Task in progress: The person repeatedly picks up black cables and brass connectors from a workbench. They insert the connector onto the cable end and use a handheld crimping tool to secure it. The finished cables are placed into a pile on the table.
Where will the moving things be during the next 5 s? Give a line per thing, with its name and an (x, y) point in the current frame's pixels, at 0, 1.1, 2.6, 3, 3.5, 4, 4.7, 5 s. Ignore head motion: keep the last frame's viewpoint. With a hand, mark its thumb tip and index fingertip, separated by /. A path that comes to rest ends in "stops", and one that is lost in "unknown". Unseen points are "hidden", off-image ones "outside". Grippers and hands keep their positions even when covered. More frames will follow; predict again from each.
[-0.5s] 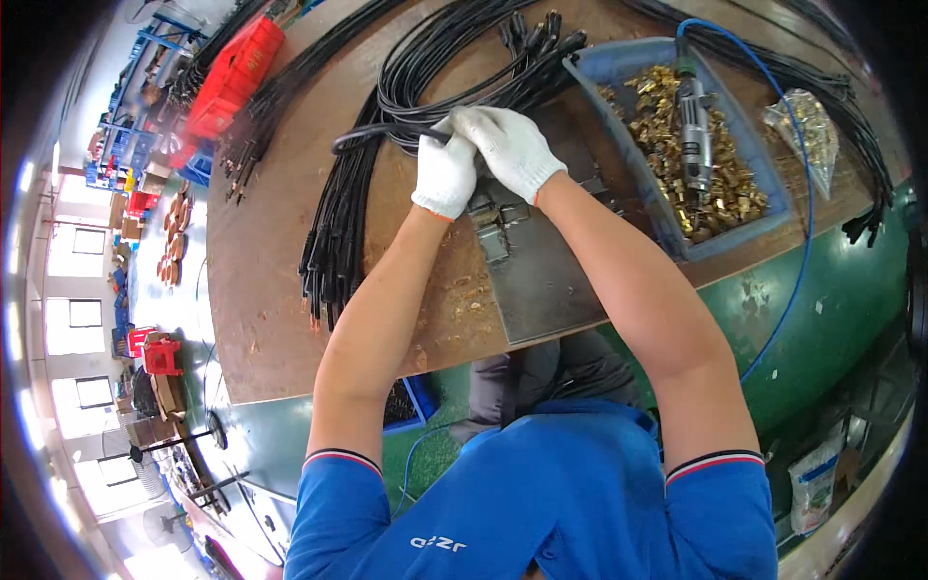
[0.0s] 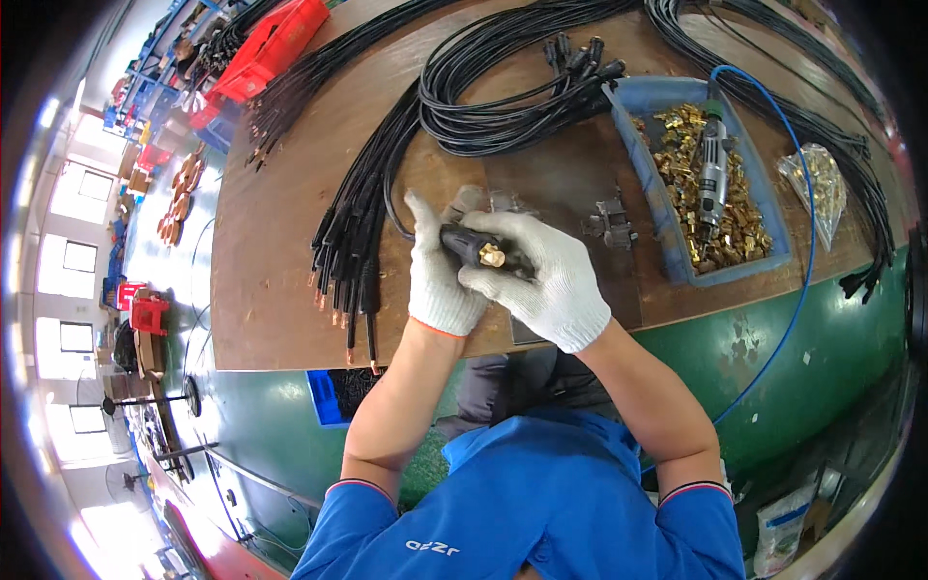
black cable with copper end: (390, 181) (393, 210) (385, 180) (384, 195) stops
small brass connector: hidden hidden hidden hidden hidden (579, 189) (534, 213) (532, 213)
left hand: (404, 197)/(473, 195) (415, 327)/(377, 286) (478, 258)/(485, 233) (490, 243)/(497, 208) stops
right hand: (468, 284)/(476, 224) (434, 366)/(446, 332) (588, 224)/(593, 229) (674, 123)/(685, 126) (668, 125)/(672, 114) (587, 202)/(580, 176) (551, 218)/(531, 198) (550, 217)/(529, 197)

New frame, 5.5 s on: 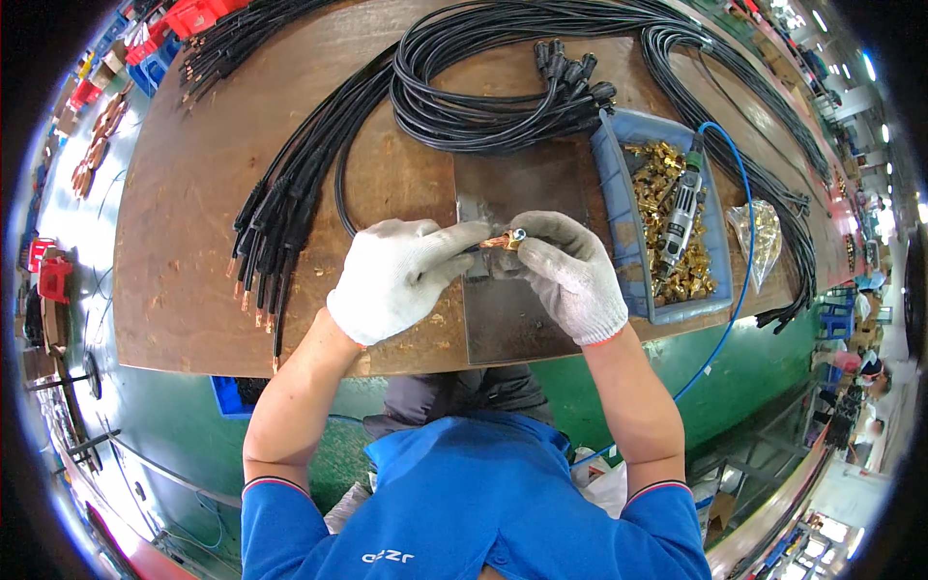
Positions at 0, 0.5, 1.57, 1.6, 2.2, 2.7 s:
black cable with copper end: (339, 181) (335, 195) (327, 204) stops
small brass connector: (515, 239) (495, 245) (480, 240) (479, 239) stops
left hand: (458, 264)/(478, 231) (461, 263)/(470, 236) (451, 260)/(450, 243) (450, 259)/(448, 243) (449, 247)/(444, 241) (451, 250)/(449, 233)
right hand: (530, 248)/(513, 224) (502, 257)/(495, 235) (493, 255)/(486, 236) (492, 254)/(485, 236) (490, 229)/(490, 218) (487, 234)/(488, 223)

